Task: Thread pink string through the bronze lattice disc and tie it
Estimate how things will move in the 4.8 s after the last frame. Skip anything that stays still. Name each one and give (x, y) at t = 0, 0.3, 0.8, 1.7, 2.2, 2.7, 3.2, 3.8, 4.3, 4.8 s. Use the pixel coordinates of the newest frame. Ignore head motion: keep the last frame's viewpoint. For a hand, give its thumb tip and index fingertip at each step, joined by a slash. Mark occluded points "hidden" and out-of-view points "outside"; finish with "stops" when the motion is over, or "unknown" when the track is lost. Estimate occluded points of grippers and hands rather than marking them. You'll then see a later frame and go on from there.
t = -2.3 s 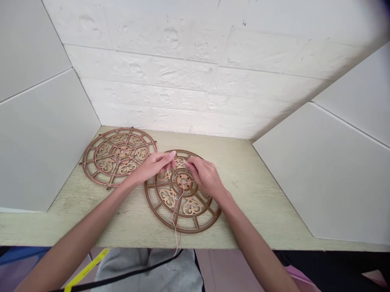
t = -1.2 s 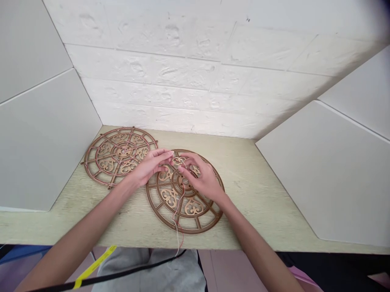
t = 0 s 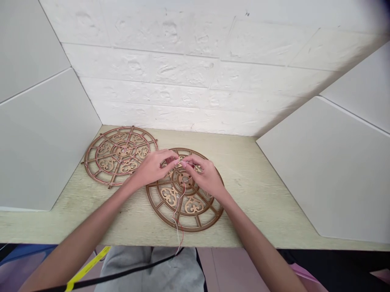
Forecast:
bronze lattice disc: (185, 184) (185, 184) (185, 184) (185, 184) (185, 184) (194, 191) (196, 184) (193, 169) stops
pink string: (179, 204) (179, 204) (179, 204) (180, 204) (181, 206) (192, 212) (194, 206) (206, 206) stops
left hand: (179, 161)/(179, 162) (179, 166)/(178, 169) (179, 157)/(178, 160) (175, 154)/(176, 153) (173, 167)/(167, 145) (178, 161)/(177, 152) (174, 160)/(179, 159) (171, 155)/(174, 152) (173, 156)/(171, 146) (175, 157)/(174, 147)
right hand: (182, 163)/(180, 165) (183, 162)/(181, 167) (181, 163)/(180, 167) (184, 159)/(185, 165) (185, 159)/(185, 165) (189, 156)/(187, 160) (203, 152)/(199, 154) (193, 155)/(192, 162) (188, 157)/(188, 163) (189, 158)/(190, 163)

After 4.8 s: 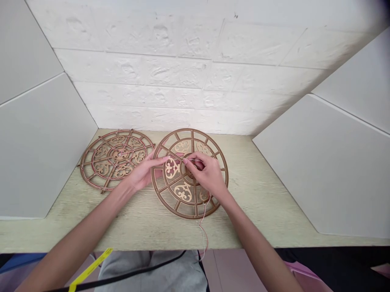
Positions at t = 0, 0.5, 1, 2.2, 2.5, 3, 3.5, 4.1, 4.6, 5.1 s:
bronze lattice disc: (190, 170) (190, 170) (190, 169) (184, 164) (183, 165) (184, 166) stops
pink string: (205, 208) (206, 206) (206, 206) (199, 199) (200, 200) (201, 200) (207, 202) stops
left hand: (171, 159)/(170, 149) (171, 162)/(171, 151) (172, 163)/(172, 150) (161, 158)/(162, 151) (162, 158)/(162, 152) (163, 159)/(160, 150) (167, 163)/(166, 150) (165, 161)/(167, 143) stops
right hand: (185, 159)/(187, 165) (184, 159)/(187, 165) (184, 160)/(188, 166) (187, 157)/(188, 160) (185, 161)/(184, 162) (185, 160)/(186, 166) (185, 160)/(185, 163) (185, 165)/(180, 165) (185, 166)/(178, 165) (185, 167)/(181, 170)

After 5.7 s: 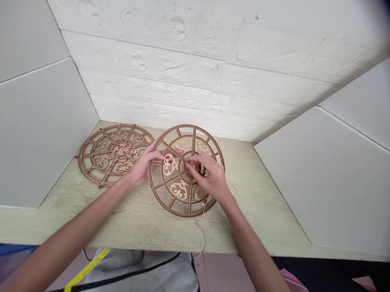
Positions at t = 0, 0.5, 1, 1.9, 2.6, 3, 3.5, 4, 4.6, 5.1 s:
bronze lattice disc: (187, 168) (187, 168) (185, 162) (184, 159) (185, 159) (186, 160) (187, 161) (188, 164) (184, 165) (188, 166)
left hand: (166, 158)/(167, 143) (167, 158)/(168, 139) (164, 156)/(165, 134) (165, 154)/(164, 137) (167, 154)/(165, 137) (168, 156)/(166, 136) (169, 157)/(167, 136) (167, 158)/(166, 140) (165, 157)/(163, 142) (168, 162)/(166, 149)
right hand: (189, 165)/(186, 162) (189, 165)/(184, 165) (184, 166)/(180, 157) (184, 166)/(178, 155) (181, 167)/(180, 154) (181, 167)/(182, 155) (184, 166)/(183, 156) (187, 165)/(183, 157) (186, 164)/(182, 155) (185, 159)/(189, 162)

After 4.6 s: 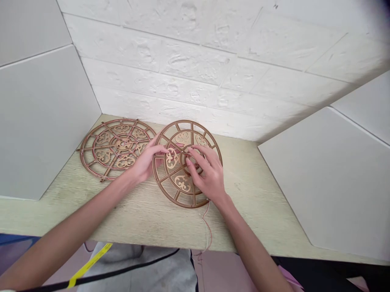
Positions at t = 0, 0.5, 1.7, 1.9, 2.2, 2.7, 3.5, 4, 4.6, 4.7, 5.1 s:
bronze lattice disc: (188, 161) (193, 163) (200, 164) (200, 163) (202, 162) (200, 162) (199, 161) (199, 161) (197, 163) stops
pink string: (207, 209) (212, 209) (216, 207) (216, 208) stops
left hand: (170, 153)/(167, 138) (172, 158)/(170, 145) (182, 159)/(177, 141) (184, 159)/(178, 140) (184, 162)/(182, 139) (183, 162)/(181, 141) (183, 162)/(182, 141) (184, 163)/(182, 141) (183, 162)/(182, 139) stops
right hand: (191, 161)/(187, 152) (190, 156)/(193, 159) (194, 154)/(195, 161) (193, 154)/(195, 160) (195, 154)/(196, 160) (195, 154)/(195, 156) (197, 156)/(195, 160) (195, 155)/(196, 160) (192, 154)/(195, 160) stops

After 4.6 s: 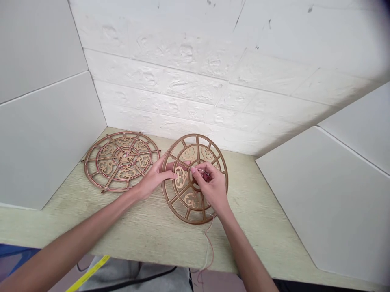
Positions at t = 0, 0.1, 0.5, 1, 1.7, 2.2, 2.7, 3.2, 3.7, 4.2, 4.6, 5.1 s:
bronze lattice disc: (195, 178) (195, 177) (193, 177) (197, 177) (189, 185) (187, 190) (187, 196) (189, 197) (193, 201) stops
pink string: (212, 222) (212, 222) (211, 221) (213, 221) (207, 219) (198, 216) (193, 218) (198, 218) (199, 223) (200, 224) (197, 226) (198, 228)
left hand: (182, 176)/(182, 153) (182, 176)/(182, 153) (181, 177)/(182, 151) (182, 175)/(181, 151) (169, 166)/(168, 157) (170, 171)/(169, 163) (177, 176)/(181, 163) (178, 178)/(177, 158) (182, 185)/(174, 155) (186, 182)/(173, 161) stops
right hand: (191, 167)/(194, 173) (191, 167)/(194, 173) (191, 167)/(194, 175) (191, 167)/(194, 174) (203, 170)/(195, 166) (187, 186)/(181, 184) (188, 177)/(182, 177) (197, 184)/(192, 171) (189, 181)/(186, 181) (190, 177)/(190, 184) (190, 180)/(194, 188) (190, 181)/(190, 184)

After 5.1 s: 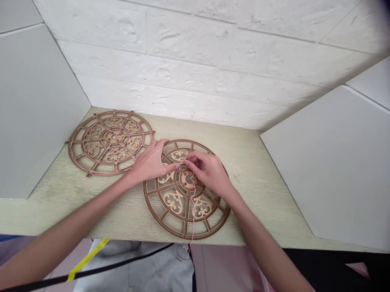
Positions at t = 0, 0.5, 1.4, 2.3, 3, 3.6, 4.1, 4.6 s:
pink string: (194, 207) (194, 207) (194, 210) (191, 211) (186, 211) (186, 197) (186, 186) (184, 191)
left hand: (180, 165)/(168, 141) (181, 165)/(168, 140) (181, 169)/(166, 143) (180, 169)/(169, 143) (177, 173)/(169, 146) unknown
right hand: (185, 161)/(185, 164) (186, 162)/(185, 164) (185, 165)/(184, 165) (184, 164)/(185, 168) (180, 168)/(182, 172) unknown

